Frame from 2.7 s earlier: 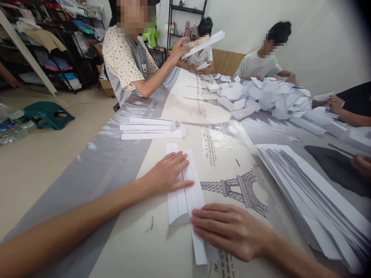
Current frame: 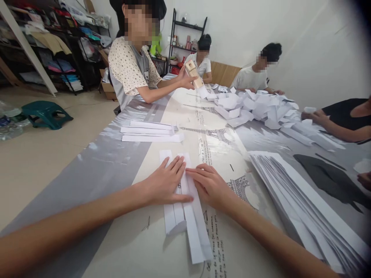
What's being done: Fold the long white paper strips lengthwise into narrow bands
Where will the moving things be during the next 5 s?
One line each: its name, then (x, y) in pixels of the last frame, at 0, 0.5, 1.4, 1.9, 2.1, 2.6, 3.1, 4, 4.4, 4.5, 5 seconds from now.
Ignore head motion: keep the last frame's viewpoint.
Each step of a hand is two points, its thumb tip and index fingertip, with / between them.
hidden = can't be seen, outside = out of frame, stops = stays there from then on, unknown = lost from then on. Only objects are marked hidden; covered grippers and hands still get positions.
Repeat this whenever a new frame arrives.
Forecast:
long white paper strip: (193, 198) (193, 198) (193, 198) (192, 197) (192, 197) (192, 196) (192, 197) (192, 197) (193, 197) (198, 193) (204, 190)
folded white paper band with center seam: (171, 192) (171, 192) (171, 192) (171, 192) (171, 192) (171, 192) (171, 192) (169, 187) (170, 184) (170, 181) (169, 180)
left hand: (194, 201)/(188, 165) (194, 201)/(188, 166) (195, 203)/(187, 164) (195, 202)/(187, 164) (195, 202)/(188, 164) (194, 202)/(188, 164) (194, 202)/(188, 165) (190, 193)/(187, 166) (192, 190)/(186, 167) (191, 184)/(184, 168) (190, 185)/(192, 180)
right hand: (197, 180)/(182, 173) (200, 183)/(185, 179) (210, 205)/(195, 214) (202, 230)/(212, 242) (207, 247)/(217, 257) (217, 241)/(214, 249) (204, 195)/(190, 183) (209, 229)/(192, 229) (203, 197)/(195, 194) (202, 191)/(199, 183) (205, 187)/(214, 193)

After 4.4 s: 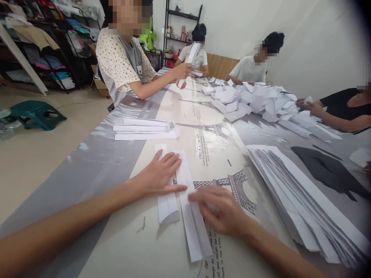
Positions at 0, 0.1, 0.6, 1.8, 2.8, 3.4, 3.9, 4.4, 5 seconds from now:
long white paper strip: (189, 195) (194, 191) (200, 187) (198, 194) (195, 189) (188, 192) (187, 192) (183, 189) (187, 193)
folded white paper band with center seam: (165, 183) (165, 180) (164, 179) (165, 182) (163, 181) (160, 178) (160, 177) stops
left hand: (188, 188)/(182, 165) (187, 182)/(180, 165) (186, 183)/(188, 178) (177, 175)/(191, 172) (182, 178)/(175, 185) (180, 176)/(173, 179) (179, 172)/(174, 175) (178, 165)/(176, 170) (181, 177)/(178, 171)
right hand: (199, 195)/(191, 193) (198, 189)/(195, 181) (202, 185)/(210, 190) (204, 196)/(205, 195) (202, 190)/(200, 191) (198, 196)/(185, 191) (197, 196)/(186, 191) (197, 197)/(181, 187) (194, 198)/(185, 191)

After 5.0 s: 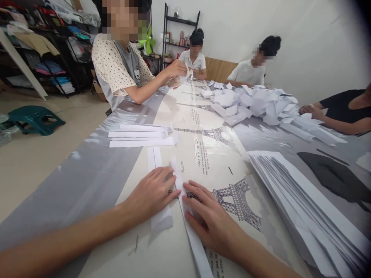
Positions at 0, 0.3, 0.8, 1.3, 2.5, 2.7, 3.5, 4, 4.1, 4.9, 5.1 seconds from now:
long white paper strip: (186, 207) (186, 206) (185, 208) (186, 209) (191, 202) (191, 202) (189, 199) (189, 196) (186, 191) stops
left hand: (179, 189)/(176, 181) (181, 191)/(178, 172) (183, 192)/(178, 172) (183, 192)/(177, 169) (184, 186)/(176, 171) (183, 186)/(175, 169) (189, 198)/(175, 184) (190, 199)/(181, 173) (188, 195)/(181, 170) (195, 204)/(184, 166) unknown
right hand: (193, 213)/(183, 204) (191, 214)/(182, 203) (191, 212)/(181, 192) (192, 213)/(182, 194) (200, 203)/(204, 213) (201, 203)/(204, 214) (201, 203)/(206, 213) (204, 212)/(212, 223) (203, 210)/(211, 223) (203, 208)/(206, 217) (205, 208)/(208, 216)

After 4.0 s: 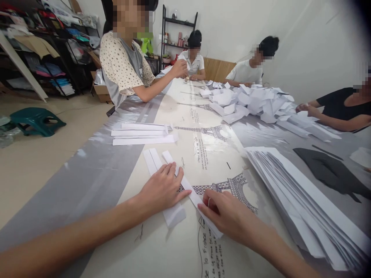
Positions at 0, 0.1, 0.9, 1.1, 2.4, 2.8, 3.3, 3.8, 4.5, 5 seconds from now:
folded white paper band with center seam: (163, 185) (161, 181) (159, 181) (159, 181) (159, 180) (157, 178) (155, 174) (157, 177) (156, 176) (159, 174)
left hand: (190, 192)/(182, 169) (188, 188)/(181, 166) (195, 196)/(184, 161) unknown
right hand: (203, 203)/(211, 212) (203, 202)/(210, 212) (202, 199)/(206, 207) (204, 200)/(207, 207) (217, 253)/(207, 236) (190, 190)/(182, 183) (189, 194)/(178, 184) (192, 197)/(181, 182) (193, 198)/(178, 188) (192, 198)/(178, 182)

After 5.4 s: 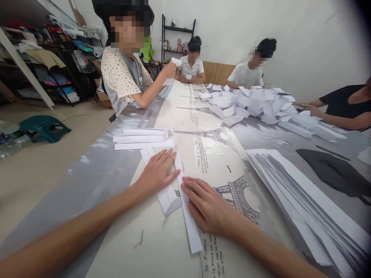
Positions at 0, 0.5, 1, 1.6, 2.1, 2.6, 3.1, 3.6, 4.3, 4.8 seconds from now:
long white paper strip: (183, 193) (185, 195) (184, 194) (188, 184) (193, 184) (183, 180) (181, 185) (179, 181) (181, 196) (186, 198)
folded white paper band with center seam: (159, 179) (157, 184) (159, 188) (159, 186) (158, 187) (155, 193) stops
left hand: (179, 170)/(178, 156) (181, 177)/(178, 167) (180, 178)/(179, 165) (178, 174)/(175, 171) (174, 175)/(176, 173) (178, 166)/(183, 174) (182, 173)/(183, 181) (178, 170)/(178, 175) (183, 174)/(179, 178) (175, 166)/(179, 170)
right hand: (192, 203)/(179, 190) (190, 203)/(180, 188) (188, 207)/(181, 189) (200, 200)/(192, 185) (205, 194)/(194, 184) (201, 188)/(197, 178) (199, 189)/(204, 205) (202, 185)/(216, 204) (193, 195)/(201, 209) (194, 194)/(204, 209)

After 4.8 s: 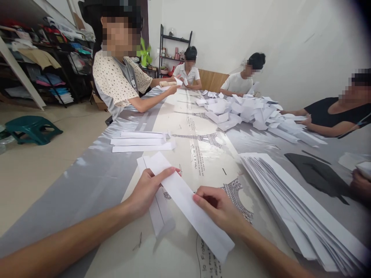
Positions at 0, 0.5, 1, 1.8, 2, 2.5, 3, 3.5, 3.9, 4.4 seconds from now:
long white paper strip: (185, 199) (182, 203) (185, 201) (197, 193) (186, 199) (216, 167) (183, 188) (181, 192) (177, 196) (182, 197)
left hand: (175, 168)/(179, 172) (168, 158)/(172, 165) (161, 154)/(167, 160) (169, 180)/(173, 171) (165, 177)/(168, 177) (166, 179)/(172, 169) (169, 177)/(171, 178) (174, 169)/(171, 175) (175, 169)/(174, 164) (177, 172)/(179, 166)
right hand: (193, 195)/(202, 210) (193, 201)/(199, 213) (196, 200)/(208, 213) (203, 202)/(213, 213) (193, 210)/(203, 220) (220, 175)/(221, 185) (195, 199)/(194, 211) (189, 208)/(193, 220) (186, 218)/(182, 224) (187, 199)/(179, 189)

